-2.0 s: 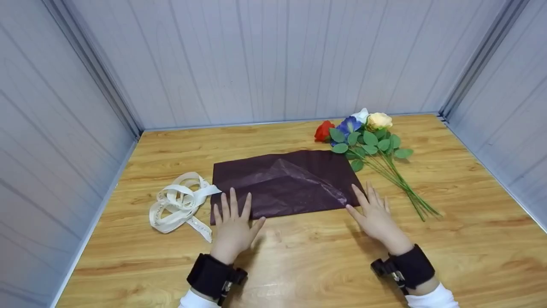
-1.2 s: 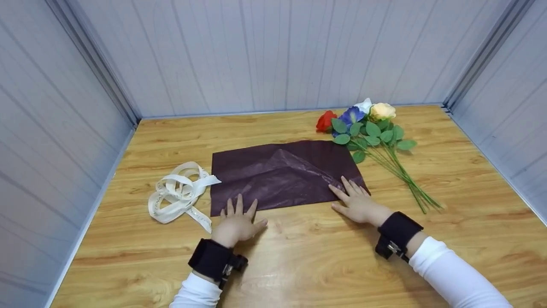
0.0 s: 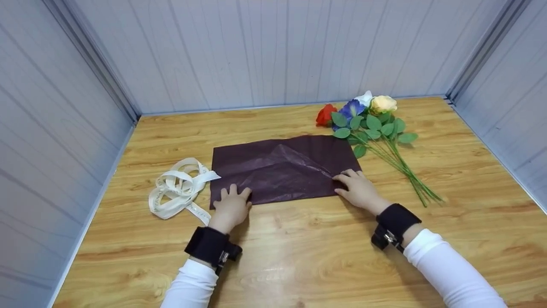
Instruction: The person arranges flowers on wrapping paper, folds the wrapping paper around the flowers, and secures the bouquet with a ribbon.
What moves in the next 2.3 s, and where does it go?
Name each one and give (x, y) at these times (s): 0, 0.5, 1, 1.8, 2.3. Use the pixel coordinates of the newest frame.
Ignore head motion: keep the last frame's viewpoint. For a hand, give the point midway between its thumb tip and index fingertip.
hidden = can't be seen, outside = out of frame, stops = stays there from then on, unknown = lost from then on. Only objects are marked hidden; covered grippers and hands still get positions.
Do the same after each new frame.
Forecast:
dark red wrapping paper: (285, 170) (285, 170) (287, 170) (283, 169) (277, 153)
left hand: (248, 196) (232, 194) (228, 181) (218, 176) (204, 179)
right hand: (332, 183) (342, 176) (351, 160) (349, 166) (353, 162)

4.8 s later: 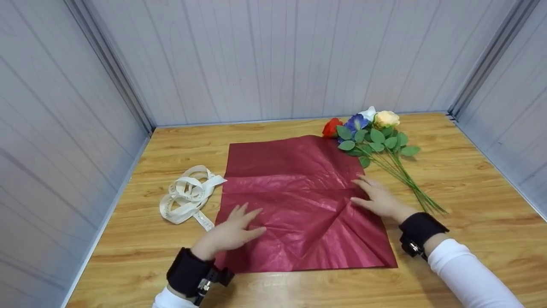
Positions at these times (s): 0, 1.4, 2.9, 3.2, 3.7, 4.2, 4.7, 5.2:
left hand: (262, 219) (264, 229) (287, 232) (283, 227) (272, 220) stops
right hand: (348, 188) (343, 202) (330, 222) (330, 212) (332, 208) (332, 218) (321, 217) (319, 221)

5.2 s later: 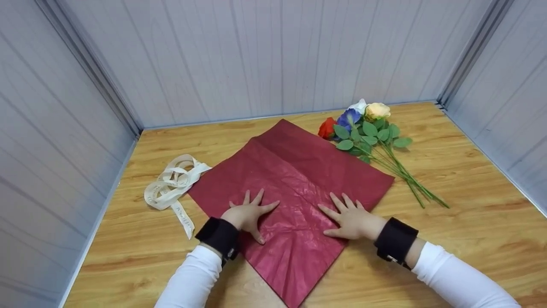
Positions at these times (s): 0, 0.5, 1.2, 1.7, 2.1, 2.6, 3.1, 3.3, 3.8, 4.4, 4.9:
white rose with stem: (379, 143) (379, 143) (379, 143) (379, 143) (379, 143) (379, 143) (381, 145) (382, 143) (388, 115) (314, 121) (300, 137)

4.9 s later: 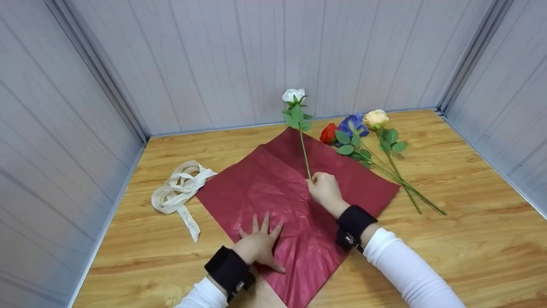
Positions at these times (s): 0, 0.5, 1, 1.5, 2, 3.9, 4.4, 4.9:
white rose with stem: (303, 143) (297, 160) (297, 163) stops
right hand: (307, 183) (303, 194) (302, 200) (301, 201) (313, 198) (405, 184) (410, 192) (412, 194)

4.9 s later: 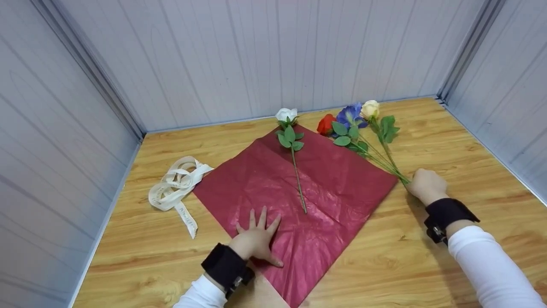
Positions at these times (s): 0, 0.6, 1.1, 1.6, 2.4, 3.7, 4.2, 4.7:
blue iris with stem: (377, 151) (376, 145) (375, 136) (367, 119) (333, 106) (288, 155) stops
right hand: (411, 185) (404, 175) (397, 169) (379, 156) (339, 151) (301, 186) (299, 189) (302, 192)

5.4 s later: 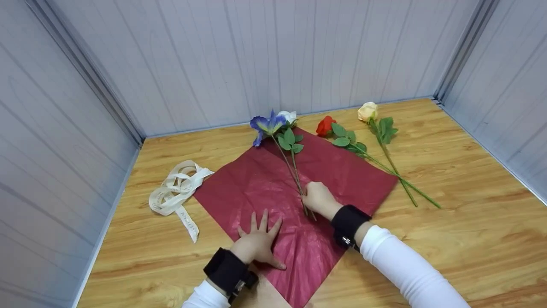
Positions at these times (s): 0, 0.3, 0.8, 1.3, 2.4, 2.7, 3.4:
right hand: (302, 197) (302, 197) (301, 199) (300, 200) (310, 186) (321, 186) (351, 179)

